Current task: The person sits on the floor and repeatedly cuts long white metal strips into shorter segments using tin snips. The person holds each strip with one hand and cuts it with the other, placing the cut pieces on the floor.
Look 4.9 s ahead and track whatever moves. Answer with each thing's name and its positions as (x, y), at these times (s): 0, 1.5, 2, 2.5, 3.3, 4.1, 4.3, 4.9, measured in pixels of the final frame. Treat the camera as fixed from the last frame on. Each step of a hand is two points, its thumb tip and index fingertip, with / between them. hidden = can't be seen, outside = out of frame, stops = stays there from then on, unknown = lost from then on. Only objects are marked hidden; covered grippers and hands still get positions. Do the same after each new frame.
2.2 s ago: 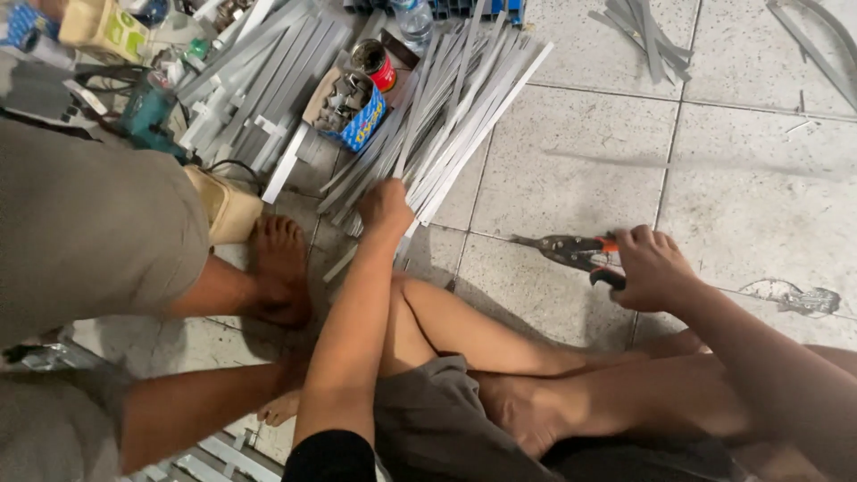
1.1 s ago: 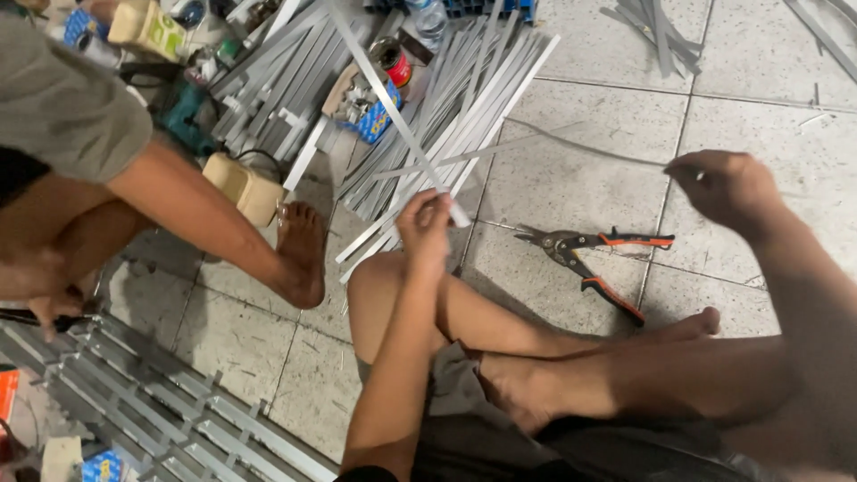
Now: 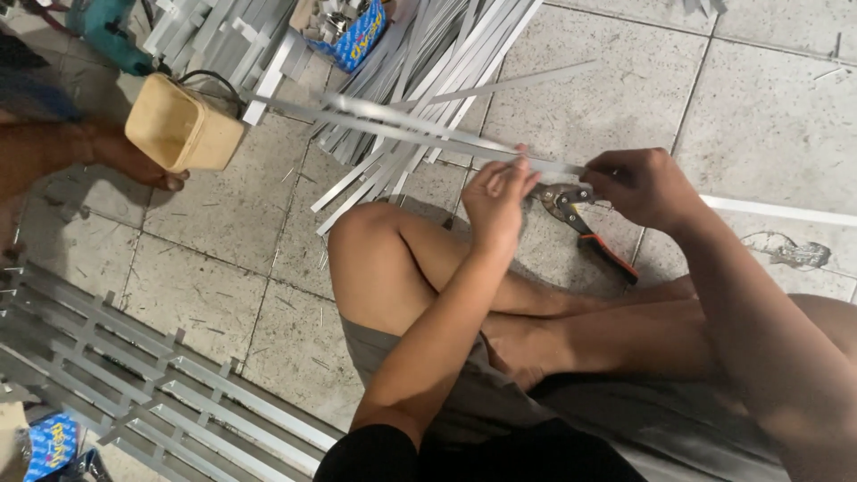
long white metal strip: (569, 174) (519, 160) (520, 164) (522, 165) (522, 166) (567, 169) (558, 171) (536, 164)
short white metal strip: (449, 134) (444, 135) (447, 141) (448, 142) (443, 144) (458, 150) stops
left hand: (524, 161)/(526, 168) (356, 109)/(289, 104) (358, 111)/(287, 95) (357, 111)/(287, 95) (332, 111)/(278, 101) (338, 120)/(302, 110) (326, 127)/(298, 116) (323, 121)/(297, 109)
right hand: (590, 179)/(585, 174) (598, 182)/(587, 177) (600, 191)/(584, 177) (602, 193)/(587, 178) (601, 188)/(591, 177) (607, 186)/(594, 172) (604, 185)/(592, 173) (605, 178)/(588, 168)

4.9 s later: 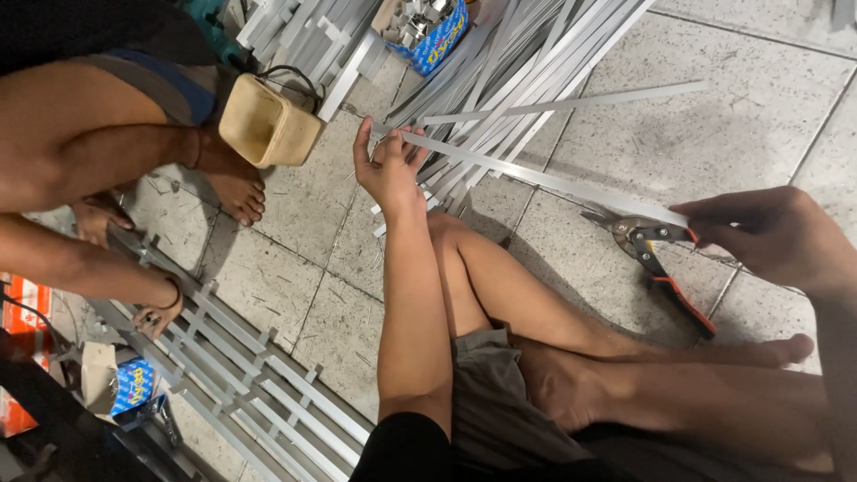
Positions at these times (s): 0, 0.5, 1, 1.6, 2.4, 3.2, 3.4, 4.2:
long white metal strip: (616, 202) (617, 199) (617, 199) (617, 199) (623, 201) (636, 208) (634, 204) (661, 206)
short white metal strip: (529, 175) (524, 172) (522, 174) (522, 172) (523, 172) (527, 176) (526, 173) (507, 165)
left hand: (394, 131)/(370, 117) (392, 131)/(365, 119) (394, 130)/(363, 119) (392, 129)/(363, 119) (393, 129)/(366, 117) (387, 132)/(374, 132) (399, 133)/(400, 129) (650, 198)/(629, 215)

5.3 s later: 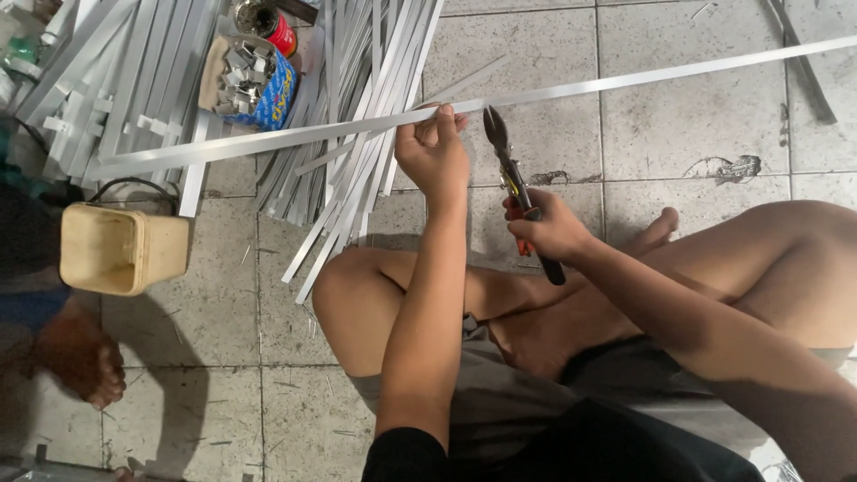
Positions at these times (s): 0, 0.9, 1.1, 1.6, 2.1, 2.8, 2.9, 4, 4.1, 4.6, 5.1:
tin snips with orange and black handles: (514, 187) (491, 174) (494, 175) (559, 164) (564, 175) stops
long white metal strip: (495, 100) (500, 102) (503, 103) (661, 23) (701, 7) (571, 125) (564, 131) (494, 158) (488, 158) (496, 166) (497, 164)
short white metal strip: (295, 137) (289, 138) (291, 142) (362, 35) (389, 61) (443, 147) (438, 152) (400, 165) (402, 167) (414, 174) (417, 173)
left hand: (447, 110)/(441, 105) (448, 110)/(439, 105) (454, 110)/(445, 105) (415, 153)/(413, 153) (380, 157)/(384, 152) (510, 152)/(507, 175) (507, 153)/(510, 158) (366, 167)/(377, 160) (323, 185)/(324, 168) (324, 194)/(235, 220) (320, 190)/(243, 201)
right hand: (513, 225)/(509, 218) (482, 210)/(481, 200) (484, 208)/(488, 200) (584, 182)/(580, 149) (661, 58)/(681, 8) (580, 120)/(578, 120) (570, 125)/(564, 124) (563, 140)/(538, 130) (561, 138)/(536, 128) (584, 133)/(544, 134) (589, 137)/(546, 136)

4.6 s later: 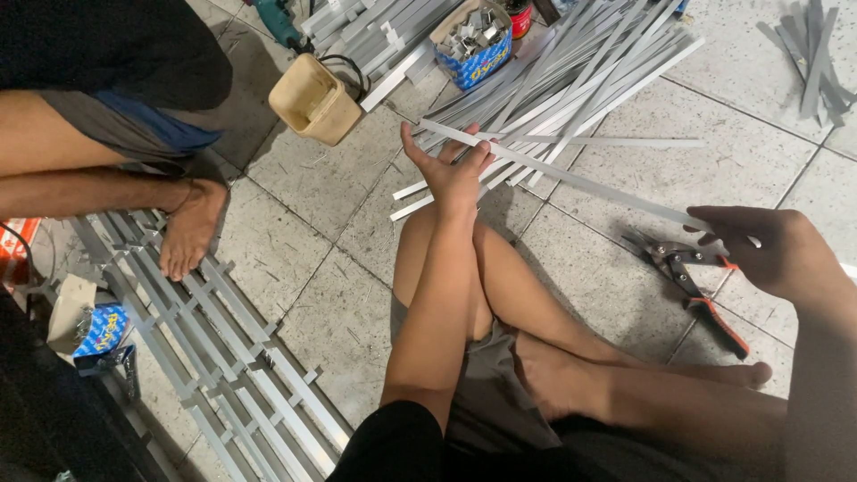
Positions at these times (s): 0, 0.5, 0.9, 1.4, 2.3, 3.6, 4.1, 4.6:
long white metal strip: (636, 204) (638, 202) (652, 205) (689, 206) stops
short white metal strip: (560, 174) (562, 175) (571, 174) (578, 172) stops
left hand: (484, 143)/(410, 123) (483, 138)/(424, 114) (487, 135)/(427, 111) (487, 129)/(432, 112) (487, 133)/(431, 117) stops
right hand: (734, 236)/(694, 215) (736, 242)/(694, 217) (722, 236)/(701, 221) (730, 237)/(721, 232) stops

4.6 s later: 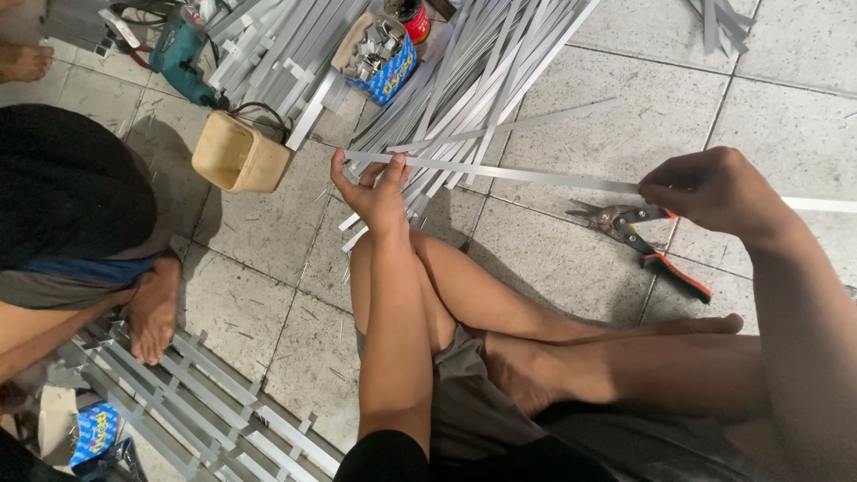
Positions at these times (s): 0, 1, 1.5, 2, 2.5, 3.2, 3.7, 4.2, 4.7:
tin snips with orange and black handles: (629, 232) (629, 232) (629, 232) (629, 232) (639, 229) (549, 215) (535, 203) (537, 202) (590, 186)
long white metal strip: (589, 183) (591, 180) (604, 189) (623, 196) (575, 150) (553, 135) (548, 137) (548, 140) (822, 88)
short white metal strip: (493, 171) (496, 167) (490, 166) (475, 173) (383, 136) (345, 131) (343, 135) (350, 136) (387, 48)
left hand: (398, 156)/(344, 151) (485, 176)/(471, 171) (593, 185)/(586, 191) (570, 181)/(565, 177) (521, 145)/(512, 141) (504, 134)/(496, 128) (500, 136)/(492, 129) (503, 140)/(495, 133) (454, 145)/(450, 142)
right hand: (648, 192)/(645, 197) (647, 188)/(644, 188) (637, 189)/(633, 189) (629, 201)/(627, 197) (678, 270)/(678, 207) (510, 268)/(515, 251) (494, 251)/(507, 241) (499, 248)/(511, 233) (586, 239)/(619, 209)

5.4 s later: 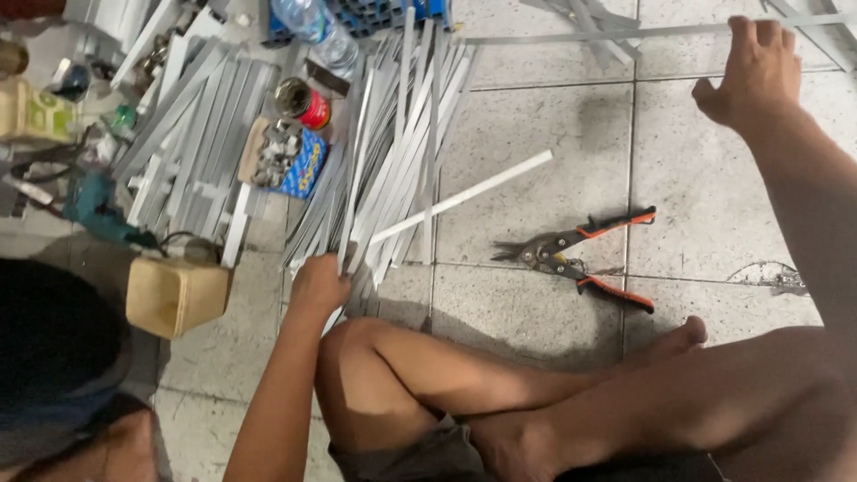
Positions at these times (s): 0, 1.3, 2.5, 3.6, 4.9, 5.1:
long white metal strip: (669, 31) (582, 288) (461, 287) (472, 307) (489, 284) (485, 290)
short white metal strip: (356, 167) (421, 245) (387, 262) (399, 261) (460, 248) (457, 250)
left hand: (345, 276)/(338, 277) (436, 259)/(433, 263) (494, 258)/(486, 273) (383, 250)/(385, 252) (344, 268)/(325, 259) (338, 270)/(285, 277)
right hand: (702, 87)/(736, 20) (552, 252)/(557, 247) (524, 252)/(529, 247) (538, 285)/(527, 251) (590, 225)/(592, 212) (588, 225)/(590, 214)

